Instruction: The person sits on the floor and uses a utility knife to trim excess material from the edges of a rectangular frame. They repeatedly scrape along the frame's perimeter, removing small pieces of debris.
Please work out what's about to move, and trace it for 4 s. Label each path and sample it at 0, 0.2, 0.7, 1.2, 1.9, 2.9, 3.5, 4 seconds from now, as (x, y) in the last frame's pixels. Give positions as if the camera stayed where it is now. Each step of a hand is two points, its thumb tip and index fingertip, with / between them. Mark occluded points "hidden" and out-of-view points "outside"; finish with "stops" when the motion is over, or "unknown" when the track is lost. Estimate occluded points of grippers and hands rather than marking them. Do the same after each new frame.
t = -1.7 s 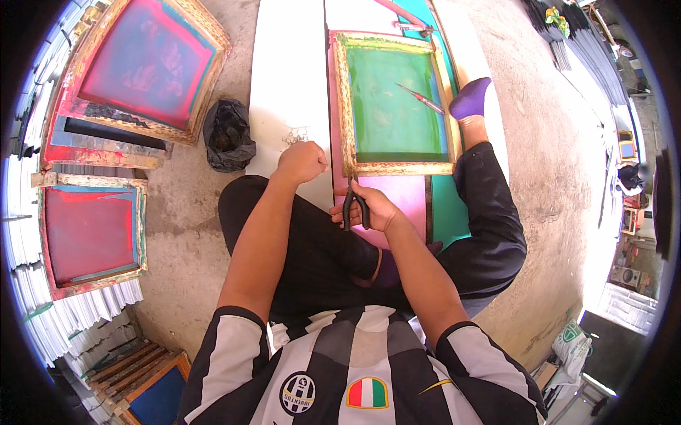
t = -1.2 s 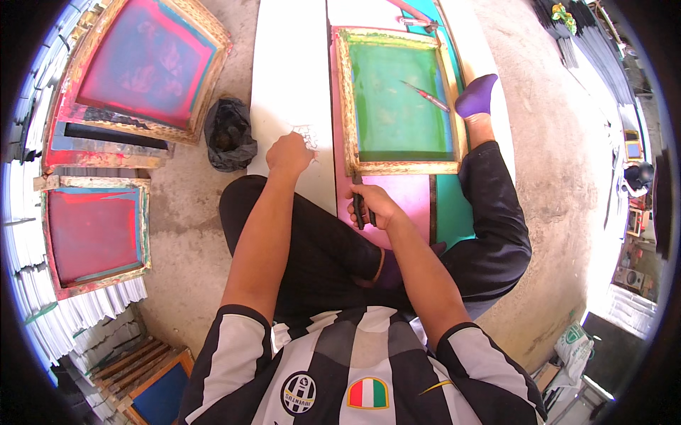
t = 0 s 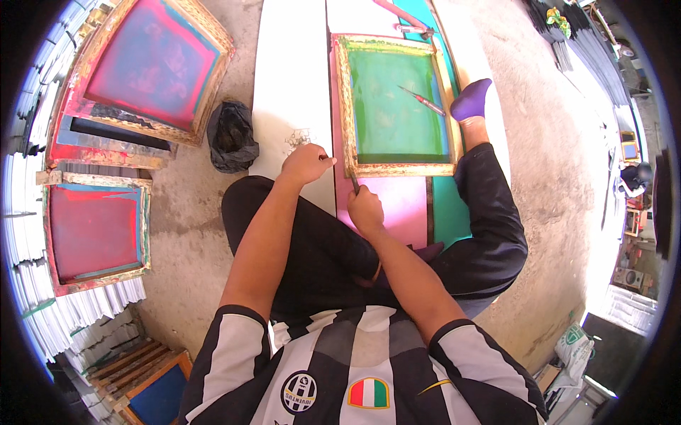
black-handled pliers: (356, 188) (356, 188) (356, 181) (335, 182) (360, 195) (355, 188) stops
left hand: (333, 161)/(320, 162) (335, 162)/(323, 163) (347, 158)/(341, 165) (329, 150)/(326, 156) (308, 133)/(297, 139) (327, 137)/(316, 141) (331, 144)/(321, 147) (340, 144)/(329, 147)
right hand: (352, 192)/(359, 195) (353, 191)/(359, 195) (351, 183)/(355, 182) (324, 189)/(324, 182) (355, 200)/(358, 207) (353, 197)/(358, 194) (353, 192)/(358, 202) (357, 194)/(363, 197)

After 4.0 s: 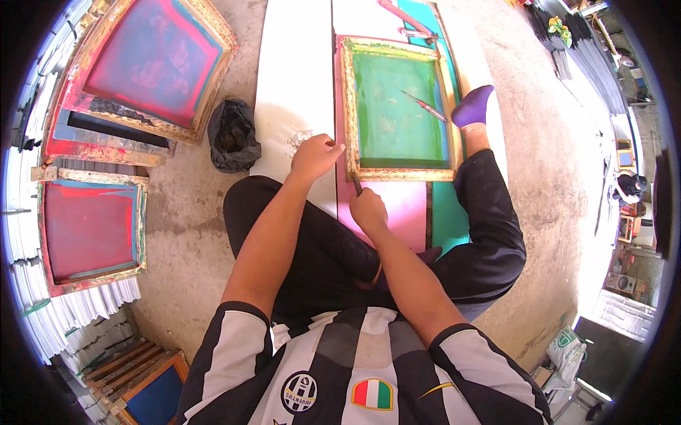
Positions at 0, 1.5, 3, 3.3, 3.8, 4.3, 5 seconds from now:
black-handled pliers: (358, 188) (352, 202) (338, 190) (348, 202) (349, 201) (352, 190) (342, 191)
left hand: (342, 146)/(331, 148) (325, 152)/(316, 154) (337, 168)/(330, 174) (325, 149)/(316, 157) (317, 143)/(301, 150) (321, 145)/(308, 150) (343, 173)/(334, 178)
right hand: (357, 196)/(363, 200) (346, 192)/(336, 198) (333, 198)/(338, 196) (340, 193)/(333, 198) (343, 192)/(336, 199) (351, 196)/(354, 201) (339, 198)/(348, 197)

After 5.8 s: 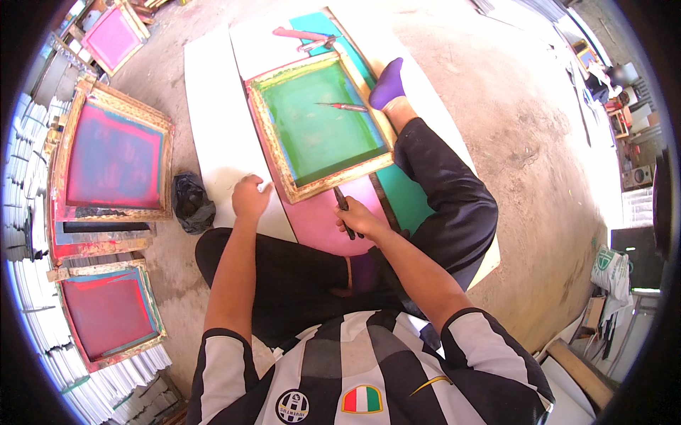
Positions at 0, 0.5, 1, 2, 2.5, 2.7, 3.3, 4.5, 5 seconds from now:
black-handled pliers: (344, 207) (365, 211) (364, 215) (383, 185) (381, 185) stops
wooden frame with green screen: (319, 122) (322, 120) (324, 125) (322, 120) (339, 122) stops
left hand: (272, 186)/(261, 181) (305, 190)/(306, 178) (295, 207)/(283, 204) (336, 182)/(339, 165) (336, 191)/(343, 175) (340, 189)/(346, 171) (342, 189)/(343, 172) (351, 190)/(351, 176) (352, 190)/(349, 175)
right hand: (335, 209)/(339, 211) (357, 210)/(359, 211) (354, 215)/(356, 214) (377, 188)/(379, 190) (376, 191)/(380, 191) (377, 196)/(383, 199) (379, 195)/(386, 196) (386, 199)/(387, 192) (379, 198)/(380, 195)

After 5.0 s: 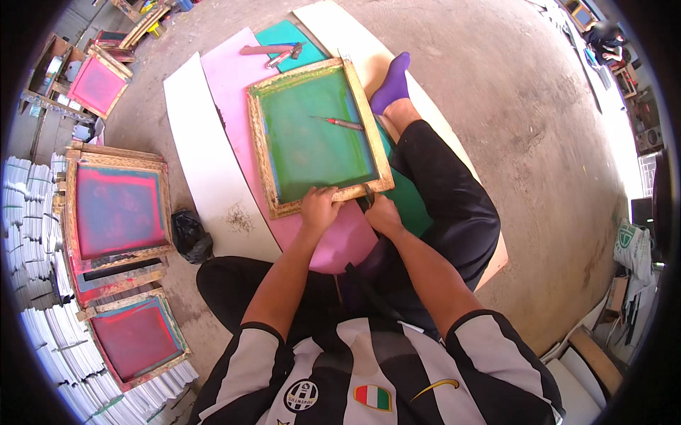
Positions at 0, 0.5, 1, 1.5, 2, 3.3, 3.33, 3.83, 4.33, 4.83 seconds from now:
black-handled pliers: (369, 198) (371, 193) (358, 206) (359, 207) (374, 203) (368, 200) (367, 201) (368, 193) (349, 213) (368, 205)
left hand: (340, 202)/(336, 188) (342, 200)/(335, 185) (345, 202)/(342, 197) (343, 204)/(341, 203) (250, 212)/(246, 217) (343, 202)/(343, 189) (343, 202)/(343, 189) (348, 196)/(345, 183) (329, 206)/(327, 206) (256, 216)/(246, 218)
right hand: (370, 207)/(372, 202) (368, 201)/(368, 199) (362, 216)/(358, 207) (358, 217)/(362, 218) (368, 206)/(370, 211) (368, 211)/(370, 205) (368, 211)/(370, 205) (366, 200)/(367, 201) (350, 222)/(350, 220) (361, 210)/(362, 211)

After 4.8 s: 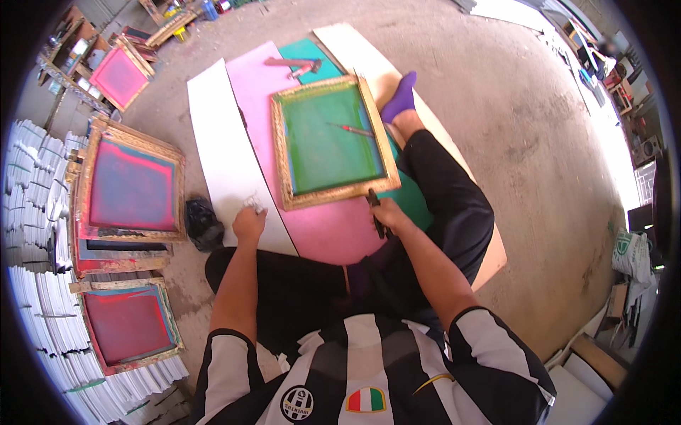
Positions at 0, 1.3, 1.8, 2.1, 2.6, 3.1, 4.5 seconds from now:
black-handled pliers: (376, 207) (376, 198) (374, 200) (351, 207) (347, 224) (377, 204) (363, 203)
left hand: (268, 213)/(258, 214) (333, 206)/(330, 191) (333, 205)/(329, 191) (340, 205)/(338, 197) (293, 208)/(293, 208) (291, 209)/(284, 202) (303, 209)/(301, 197)
right hand: (369, 211)/(370, 213) (377, 210)/(378, 214) (373, 205)/(376, 204) (356, 215)/(356, 210) (341, 229)/(346, 233) (374, 206)/(377, 209) (365, 208)/(364, 209)

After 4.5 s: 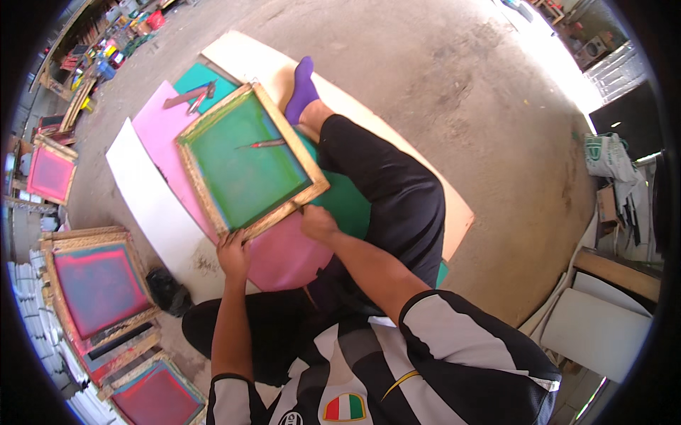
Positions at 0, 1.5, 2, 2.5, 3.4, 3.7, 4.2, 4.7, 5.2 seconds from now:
black-handled pliers: (303, 211) (273, 246) (310, 204) (311, 200) (320, 202) (316, 197) stops
left hand: (248, 242)/(242, 231) (213, 260)/(210, 262) (249, 238)/(240, 223) (264, 236)/(255, 218) (265, 233)/(255, 221) (267, 231)/(257, 220) (271, 229)/(262, 218) (268, 231)/(257, 220) (270, 225)/(259, 215)
right hand: (307, 216)/(307, 217) (267, 254)/(263, 246) (313, 214)/(317, 211) (316, 211)/(321, 212) (318, 213)/(327, 216) (319, 208)/(327, 203) (325, 209)/(328, 200) (319, 212)/(322, 204) (321, 207)/(325, 201)

